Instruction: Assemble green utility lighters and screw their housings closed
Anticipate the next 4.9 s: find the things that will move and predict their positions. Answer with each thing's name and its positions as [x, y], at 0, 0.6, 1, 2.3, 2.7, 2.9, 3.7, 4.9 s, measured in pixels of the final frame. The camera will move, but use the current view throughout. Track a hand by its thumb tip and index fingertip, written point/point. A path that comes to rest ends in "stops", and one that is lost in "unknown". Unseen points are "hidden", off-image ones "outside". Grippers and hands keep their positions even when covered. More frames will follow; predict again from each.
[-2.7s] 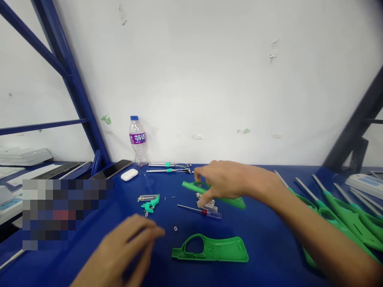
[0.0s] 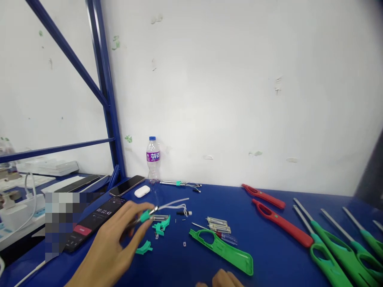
metal lighter nozzle tube with teal collar and wires: [145, 215] [171, 277] [178, 281] outside outside [180, 284] [179, 283] [181, 281]
left hand: [152, 218]/[154, 205] [169, 279]/[185, 271] [172, 282]/[192, 278] outside/[196, 281] outside/[193, 283] outside [168, 286]/[191, 286] [178, 278]/[194, 286]

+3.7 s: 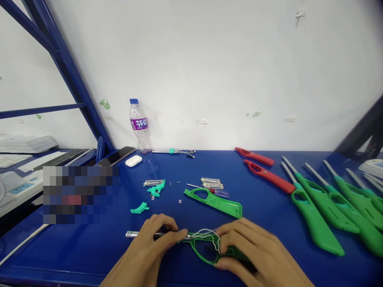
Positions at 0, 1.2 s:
left hand: [166, 238]/[187, 234] [174, 232]/[189, 235]

